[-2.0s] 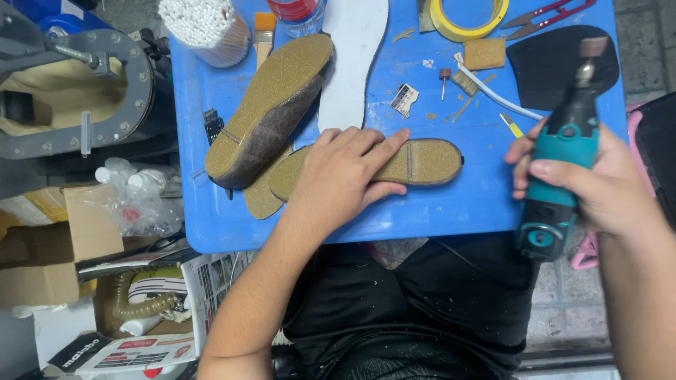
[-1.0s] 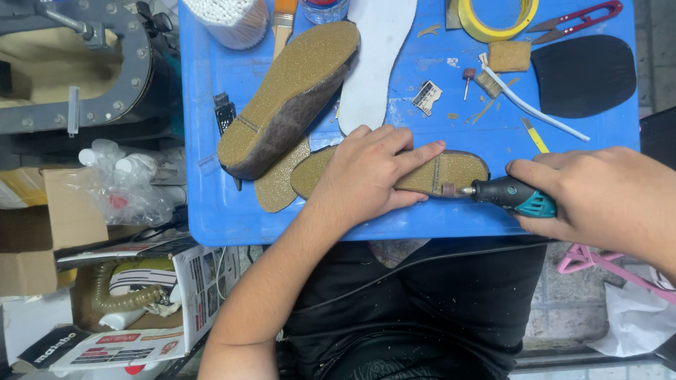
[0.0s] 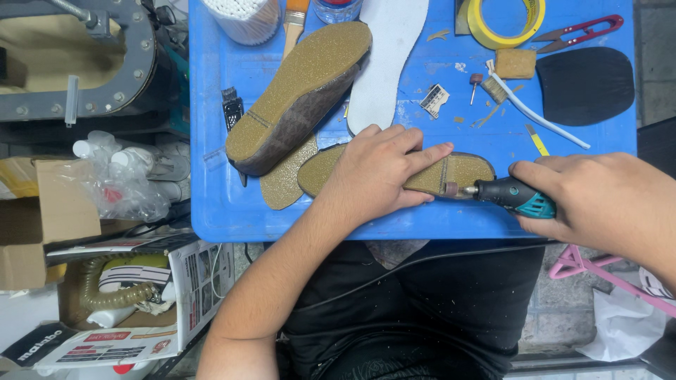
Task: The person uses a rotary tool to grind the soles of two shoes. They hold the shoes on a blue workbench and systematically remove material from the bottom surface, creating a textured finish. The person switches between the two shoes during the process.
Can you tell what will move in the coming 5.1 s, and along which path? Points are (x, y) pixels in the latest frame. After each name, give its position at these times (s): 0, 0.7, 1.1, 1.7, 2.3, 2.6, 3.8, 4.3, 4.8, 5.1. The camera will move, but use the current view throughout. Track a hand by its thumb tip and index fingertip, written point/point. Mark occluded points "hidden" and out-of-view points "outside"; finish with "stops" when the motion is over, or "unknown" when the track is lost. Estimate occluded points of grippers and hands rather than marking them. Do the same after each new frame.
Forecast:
teal and black rotary tool: (529, 197) (542, 199) (536, 199) (532, 199) (531, 204) (529, 208) (543, 197) (547, 179) stops
left hand: (428, 205)/(449, 145) (433, 191)/(465, 139) stops
right hand: (523, 221)/(520, 184) (531, 218)/(532, 172) (523, 220)/(527, 172) (523, 223)/(525, 176) (522, 223)/(524, 178) (520, 227)/(522, 181) (527, 216)/(532, 172) (531, 198)/(536, 151) stops

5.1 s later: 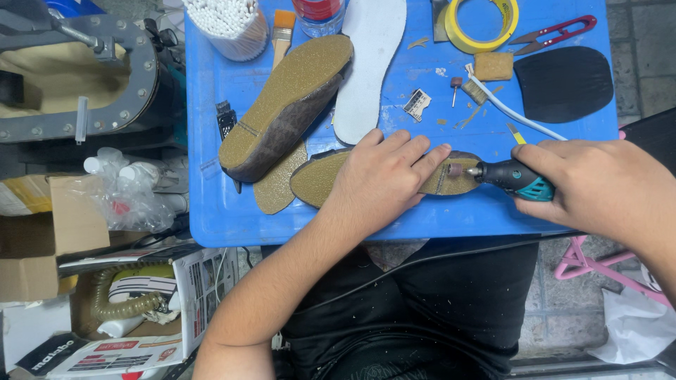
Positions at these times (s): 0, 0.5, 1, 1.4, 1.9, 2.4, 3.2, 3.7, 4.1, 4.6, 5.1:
teal and black rotary tool: (532, 180) (532, 181) (529, 189) (529, 189) (528, 189) (526, 194) (523, 198) (523, 199) (519, 204) (521, 203) (535, 210)
right hand: (519, 200)/(522, 155) (519, 201)/(522, 159) (518, 207)/(521, 162) (518, 208)/(521, 165) (516, 209)/(521, 169) (515, 213)/(521, 175) (513, 221)/(516, 176) (513, 223)/(516, 180) (512, 226)/(511, 182) (511, 226)/(510, 183) (523, 230)/(521, 186)

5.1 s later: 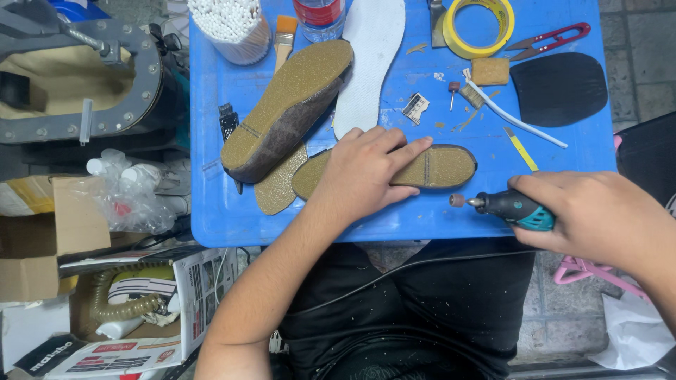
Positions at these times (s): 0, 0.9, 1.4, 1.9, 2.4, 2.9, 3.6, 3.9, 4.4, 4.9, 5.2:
teal and black rotary tool: (531, 210) (535, 159) (525, 163) (528, 170) (524, 175) (518, 178) (542, 200) (527, 198) (520, 191) (516, 196) (518, 190)
brown shoe with tan sole: (384, 171) (388, 161) (382, 168) (387, 133) (417, 145) (415, 147) (416, 100) (429, 104) stops
left hand: (412, 198)/(431, 140) (417, 154)/(408, 149) (407, 195)/(413, 138) (399, 176)/(442, 139) (405, 156)/(418, 129) (431, 165)/(390, 132) (441, 115)/(418, 76) (452, 123)/(430, 81) (453, 129)/(431, 85) stops
right hand: (519, 230)/(518, 186) (544, 151)/(508, 139) (531, 154)/(497, 145) (536, 166)/(495, 151) (528, 167)/(490, 152) (523, 172)/(485, 154) (527, 226)/(520, 178) (519, 218)/(503, 168) (516, 209)/(502, 162) (511, 213)/(497, 168) (510, 212)/(498, 165)

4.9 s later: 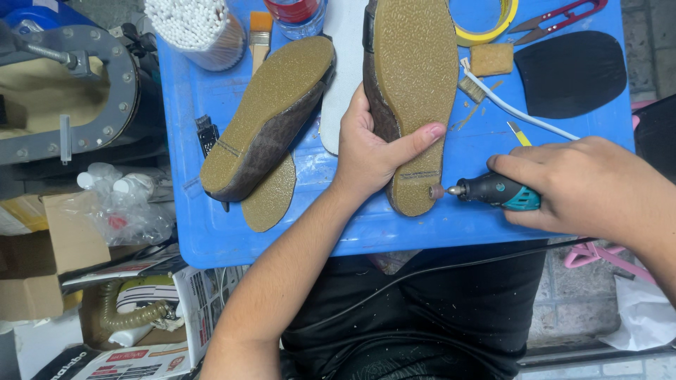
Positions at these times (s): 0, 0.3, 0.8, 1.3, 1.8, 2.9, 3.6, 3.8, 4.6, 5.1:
teal and black rotary tool: (518, 194) (519, 188) (514, 194) (513, 198) (516, 190) (514, 194) (513, 196) (509, 207) (512, 190) (512, 194)
right hand: (512, 213)/(496, 164) (510, 212)/(497, 161) (511, 218)/(497, 167) (507, 222)/(491, 172) (510, 212)/(498, 162) (506, 219)/(491, 171) (505, 223)/(489, 173) (504, 227)/(488, 178) (505, 211)/(493, 162) (501, 214)/(491, 168)

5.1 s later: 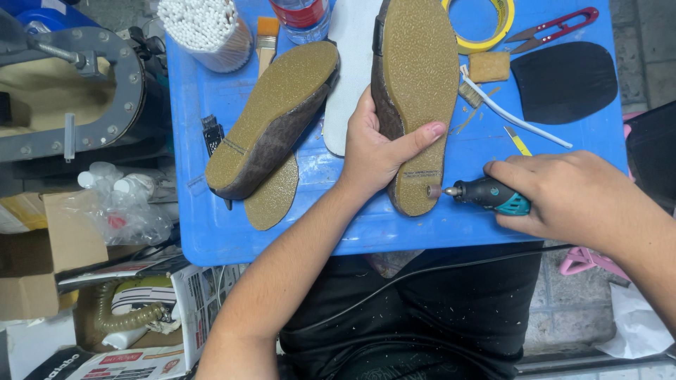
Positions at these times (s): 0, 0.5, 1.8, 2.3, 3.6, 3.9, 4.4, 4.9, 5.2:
teal and black rotary tool: (511, 197) (510, 197) (505, 209) (510, 204) (509, 210) stops
right hand: (500, 218)/(491, 172) (503, 217)/(488, 172) (497, 231)/(482, 185) (500, 224)/(486, 178) (498, 232)/(484, 186) (499, 232)/(487, 186) (497, 232)/(485, 186) (497, 236)/(482, 190) (498, 230)/(484, 185)

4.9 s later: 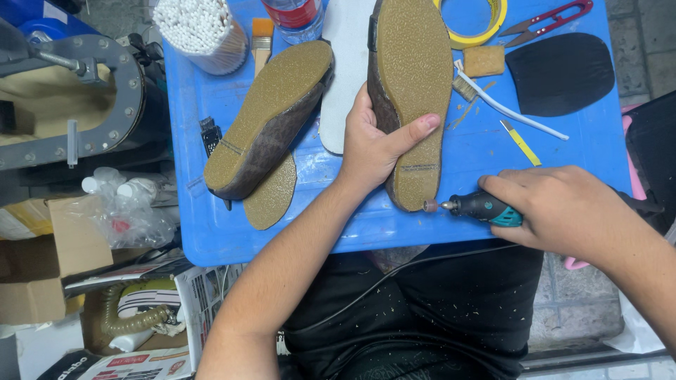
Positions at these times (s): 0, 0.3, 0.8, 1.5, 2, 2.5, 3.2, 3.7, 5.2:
teal and black rotary tool: (505, 210) (505, 206) (502, 202) (500, 206) (502, 205) (501, 204) (506, 188) (505, 188) (549, 233)
right hand: (497, 232)/(482, 186) (498, 227)/(484, 181) (494, 219)/(482, 176) (492, 229)/(476, 180) (494, 225)/(482, 179) (494, 227)/(478, 177) (496, 209)/(489, 167) (496, 209)/(487, 167) (515, 253)/(520, 212)

